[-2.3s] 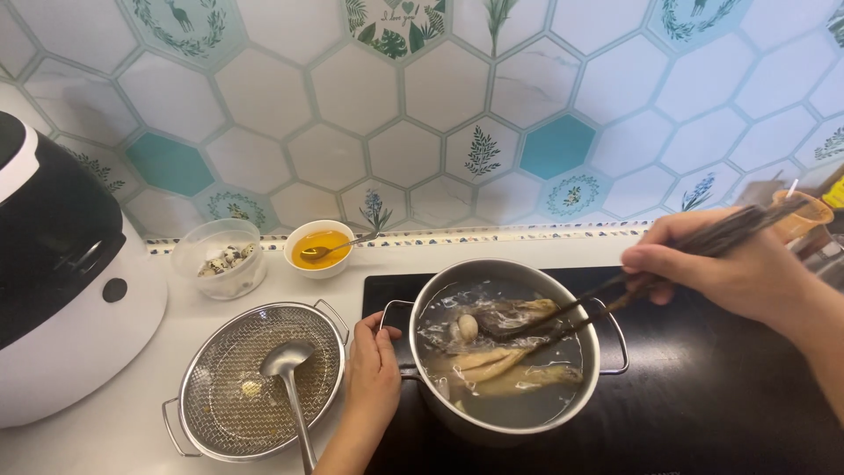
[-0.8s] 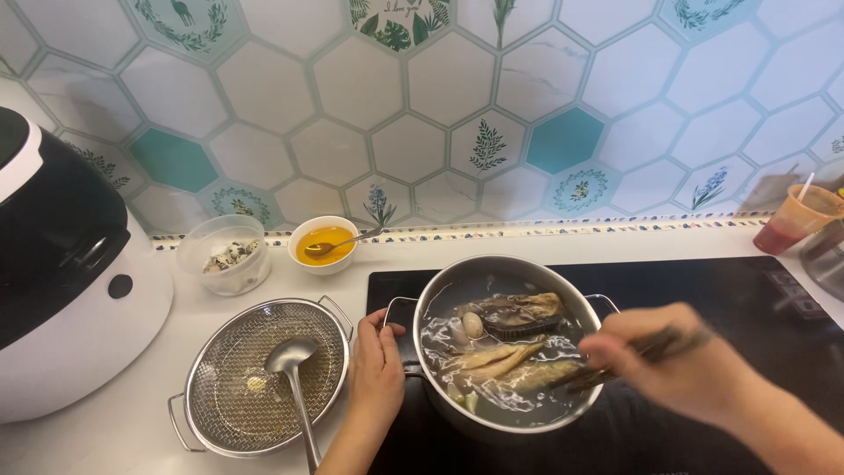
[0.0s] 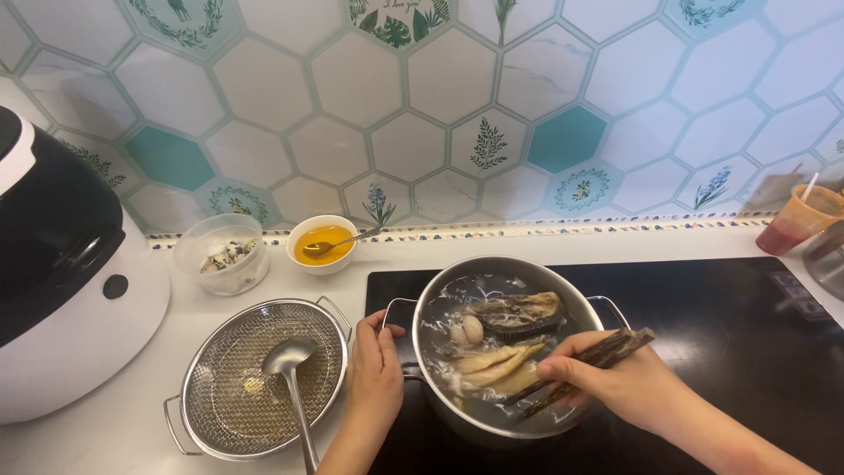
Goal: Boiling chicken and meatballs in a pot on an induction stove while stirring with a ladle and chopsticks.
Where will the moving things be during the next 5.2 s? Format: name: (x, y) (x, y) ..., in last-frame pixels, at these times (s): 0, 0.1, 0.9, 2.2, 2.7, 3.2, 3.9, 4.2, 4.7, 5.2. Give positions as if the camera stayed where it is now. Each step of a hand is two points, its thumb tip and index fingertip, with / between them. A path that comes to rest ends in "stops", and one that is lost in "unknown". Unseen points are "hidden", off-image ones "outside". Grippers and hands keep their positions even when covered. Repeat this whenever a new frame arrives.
pair of long dark wooden chopsticks: (578, 371) (571, 369) (540, 387) (553, 353) (591, 319) (652, 304) (555, 328) (567, 301) (577, 304) (661, 298)
right hand: (547, 359)/(542, 369) (539, 355)/(538, 371) (501, 393)/(510, 397) (555, 322)/(538, 337) (649, 274)/(612, 311) (706, 264)/(667, 298) (526, 354)/(524, 337) (527, 306)/(550, 304) (553, 306)/(571, 306) (635, 286)/(628, 290)

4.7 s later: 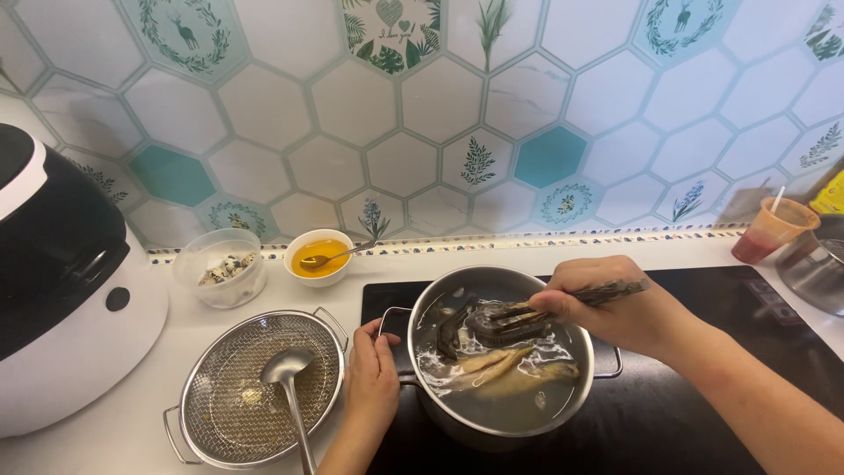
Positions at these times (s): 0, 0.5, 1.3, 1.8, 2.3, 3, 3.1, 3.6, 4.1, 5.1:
pair of long dark wooden chopsticks: (561, 306) (636, 300) (627, 369) (660, 340) (638, 362) (590, 362) (580, 375) (553, 377) (540, 319) (585, 285)
right hand: (539, 308)/(556, 309) (613, 289)/(607, 294) (596, 359)/(612, 373) (626, 308)/(640, 340) (594, 339)/(619, 357) (542, 362)/(568, 368) (534, 377)/(551, 380) (527, 372)/(510, 368) (536, 294)/(523, 303) (562, 268)/(561, 282)

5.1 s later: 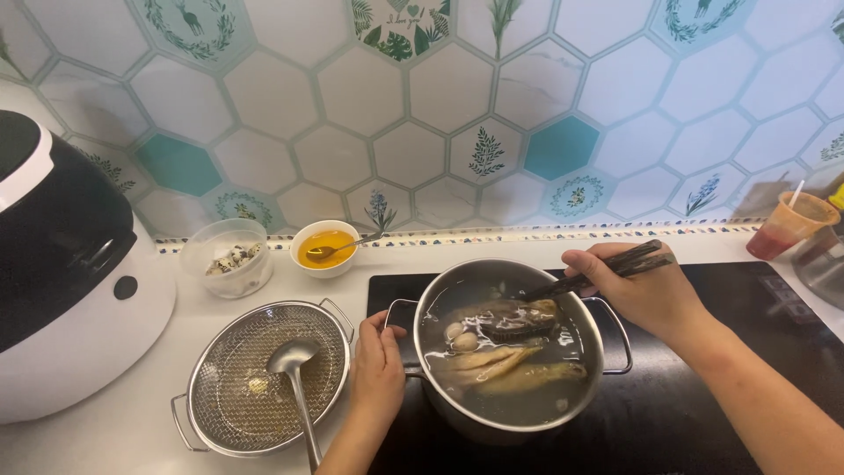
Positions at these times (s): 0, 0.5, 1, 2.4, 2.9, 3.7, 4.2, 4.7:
pair of long dark wooden chopsticks: (593, 274) (602, 254) (567, 255) (549, 263) (571, 259) (562, 264) (560, 294) (558, 255)
right hand: (571, 257)/(569, 272) (570, 232)/(582, 245) (541, 244)/(544, 260) (523, 274)/(527, 278) (552, 259)/(545, 267) (543, 269)/(539, 283) (540, 311)/(528, 301) (543, 234)/(538, 251)

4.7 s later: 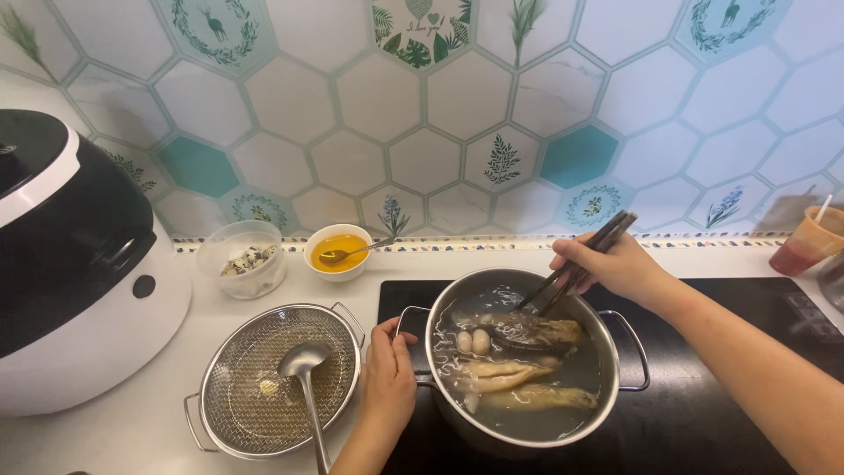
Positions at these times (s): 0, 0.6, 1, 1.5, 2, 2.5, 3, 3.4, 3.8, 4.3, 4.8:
pair of long dark wooden chopsticks: (576, 267) (554, 280) (549, 305) (610, 321) (601, 272) (592, 288) (557, 308) (578, 342) (626, 341) (607, 289) (575, 301)
right hand: (561, 245)/(556, 261) (533, 277)/(535, 288) (528, 318)/(526, 312) (581, 336)/(573, 322) (582, 239)/(590, 270) (563, 290)/(563, 304) (534, 319)/(533, 316) (551, 353)/(558, 342) (586, 352)/(585, 334) (578, 292)/(576, 291) (552, 311)/(552, 314)

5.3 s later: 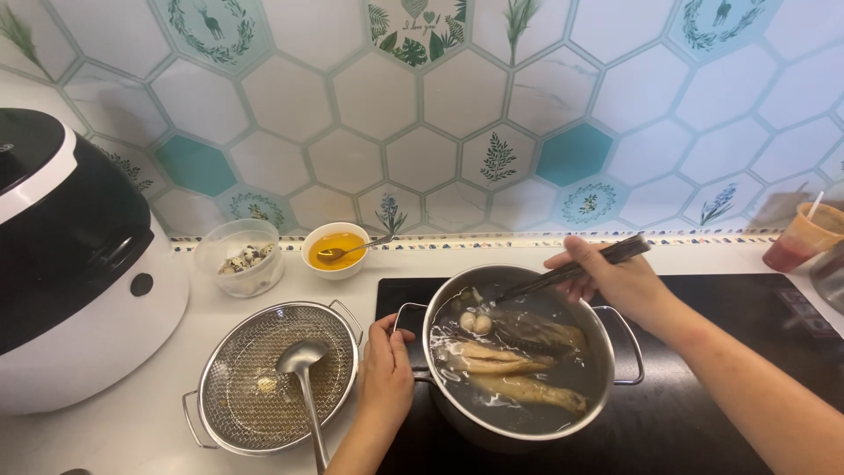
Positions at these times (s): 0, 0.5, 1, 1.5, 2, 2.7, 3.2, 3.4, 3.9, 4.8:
pair of long dark wooden chopsticks: (567, 272) (653, 315) (668, 325) (666, 332) (627, 369) (605, 397) (613, 424) (619, 405) (601, 381) (681, 334)
right hand: (568, 248)/(552, 268) (642, 274)/(639, 297) (634, 281)/(651, 322) (639, 286)/(651, 328) (617, 339)/(608, 359) (572, 416)/(574, 393) (574, 434)/(576, 416) (585, 415)/(578, 397) (563, 367)/(573, 371) (666, 288)/(667, 320)

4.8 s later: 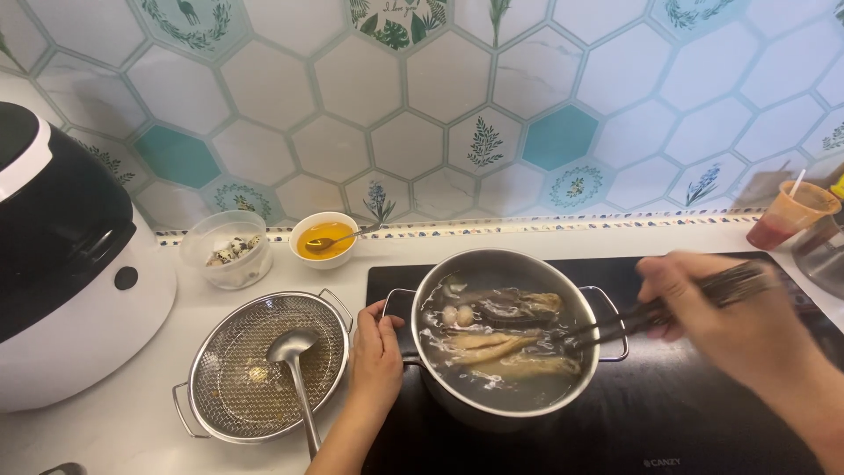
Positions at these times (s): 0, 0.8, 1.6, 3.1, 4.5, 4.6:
pair of long dark wooden chopsticks: (659, 310) (679, 325) (639, 320) (567, 264) (706, 330) (700, 332)
left hand: (384, 319)/(384, 306) (386, 319)/(385, 308) (384, 318)/(387, 307) (385, 318)/(386, 305) (433, 401)/(422, 398) (470, 440)/(455, 429)
right hand: (644, 266)/(646, 297) (674, 266)/(664, 312) (680, 277)/(653, 305) (558, 234)/(554, 257) (706, 276)/(689, 314) (698, 277)/(679, 318)

